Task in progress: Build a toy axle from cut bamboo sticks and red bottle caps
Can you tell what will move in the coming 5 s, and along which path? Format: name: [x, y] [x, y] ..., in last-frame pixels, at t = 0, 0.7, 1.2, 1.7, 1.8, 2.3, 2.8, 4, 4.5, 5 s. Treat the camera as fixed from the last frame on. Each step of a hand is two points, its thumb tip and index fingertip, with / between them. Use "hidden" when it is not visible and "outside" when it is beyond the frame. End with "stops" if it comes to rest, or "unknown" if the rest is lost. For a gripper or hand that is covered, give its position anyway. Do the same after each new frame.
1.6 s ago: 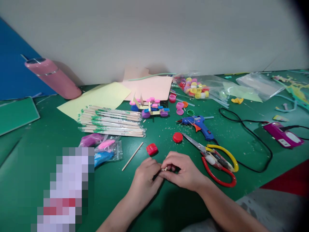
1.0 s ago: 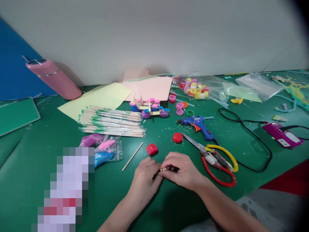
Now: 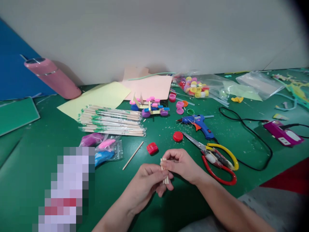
bundle of short cut bamboo sticks: [165, 171] [166, 169] [163, 162] [165, 162] [165, 160] [166, 153] [167, 157] [164, 160] [161, 163] [164, 169]
left hand: [170, 170]/[174, 180] [171, 170]/[176, 178] [170, 167]/[173, 178] [170, 167]/[175, 180] [167, 165]/[174, 176] [145, 152]/[168, 159] [145, 154]/[167, 163] [168, 169]/[171, 170] [167, 167]/[168, 176] [168, 169]/[169, 177]
right hand: [161, 165]/[164, 168] [161, 161]/[165, 165] [162, 162]/[159, 166] [161, 160]/[166, 169] [161, 158]/[166, 167] [163, 157]/[161, 160] [163, 160]/[160, 162] [159, 161]/[164, 166] [158, 164]/[163, 169] [158, 158]/[164, 166]

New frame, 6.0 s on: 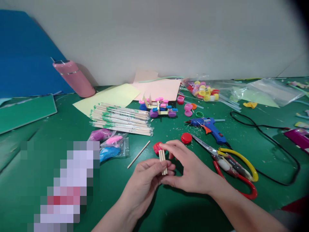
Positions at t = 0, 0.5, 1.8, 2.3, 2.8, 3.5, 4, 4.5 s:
bundle of short cut bamboo sticks: [163, 162] [163, 163] [164, 163] [164, 164] [165, 164] [166, 167] [165, 171] [165, 170]
left hand: [169, 161]/[171, 165] [169, 162]/[171, 167] [170, 162]/[172, 167] [170, 162]/[173, 168] [171, 164]/[173, 170] [172, 166]/[176, 175] [168, 160]/[172, 168] [168, 161]/[171, 168]
right hand: [164, 182]/[158, 147] [167, 176]/[159, 149] [164, 181]/[158, 150] [164, 182]/[158, 150] [163, 184]/[158, 148] [165, 188]/[158, 155] [166, 191]/[157, 158] [166, 194]/[156, 155]

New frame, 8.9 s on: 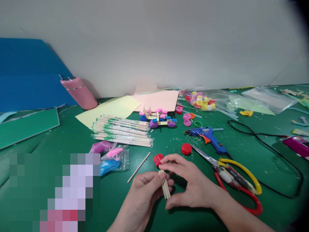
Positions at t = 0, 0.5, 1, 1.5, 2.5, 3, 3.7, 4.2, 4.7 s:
bundle of short cut bamboo sticks: [165, 185] [165, 185] [165, 185] [161, 182] [162, 182] [165, 183] [170, 187] stops
left hand: [168, 173]/[171, 180] [166, 172]/[170, 180] [167, 173]/[170, 180] [164, 170]/[168, 174] [164, 172]/[166, 168] [168, 174]/[171, 176] [173, 177]/[173, 196] stops
right hand: [167, 213]/[158, 168] [167, 212]/[158, 168] [167, 213]/[157, 167] [167, 215]/[159, 162] [160, 190]/[167, 195] [163, 186]/[171, 195] [170, 194]/[172, 200] [171, 195]/[173, 201] [171, 195]/[173, 203]

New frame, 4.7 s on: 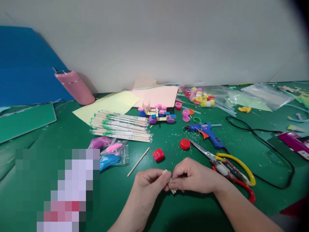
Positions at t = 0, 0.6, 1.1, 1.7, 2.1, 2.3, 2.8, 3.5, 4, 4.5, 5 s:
bundle of short cut bamboo sticks: [169, 182] [170, 182] [166, 176] [167, 177] [165, 174] [165, 173] [177, 185] [173, 165] [173, 168] [175, 167] [165, 160]
left hand: [172, 172]/[172, 189] [172, 172]/[173, 187] [166, 166]/[168, 176] [168, 169]/[169, 177] [167, 167]/[167, 170] [168, 168]/[169, 174] [175, 191]/[181, 201] [178, 166]/[182, 171] [178, 167]/[182, 174] [180, 165]/[185, 173] [171, 158]/[174, 161]
right hand: [169, 188]/[172, 194] [169, 189]/[171, 194] [169, 171]/[172, 181] [166, 181]/[170, 187] [164, 179]/[170, 185] [165, 181]/[173, 185] [180, 189]/[187, 193] [178, 157]/[175, 161] [169, 156]/[174, 166] [170, 156]/[176, 166] [170, 176]/[169, 149]

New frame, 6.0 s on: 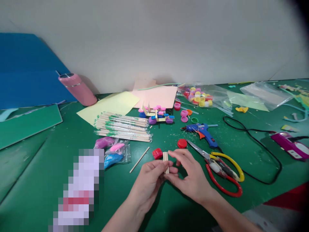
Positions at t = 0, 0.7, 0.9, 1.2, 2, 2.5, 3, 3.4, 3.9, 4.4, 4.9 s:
bundle of short cut bamboo sticks: [166, 163] [167, 163] [166, 163] [166, 162] [168, 164] [170, 166] [169, 166] [165, 163] [166, 162] [172, 166] [172, 168]
left hand: [170, 161]/[175, 164] [171, 162]/[175, 165] [171, 162]/[175, 165] [170, 160]/[174, 164] [173, 164]/[179, 172] [175, 165]/[181, 178] [174, 164]/[178, 171] [171, 161]/[174, 164] [171, 161]/[174, 164] [178, 171]/[184, 171] [178, 172]/[185, 172]
right hand: [168, 174]/[167, 154] [169, 175]/[168, 155] [168, 175]/[168, 153] [168, 176]/[169, 151] [171, 166]/[169, 160] [172, 162]/[172, 170] [171, 161]/[170, 167] [168, 177]/[168, 148] [169, 175]/[168, 149] [171, 167]/[169, 163] [173, 169]/[170, 170]

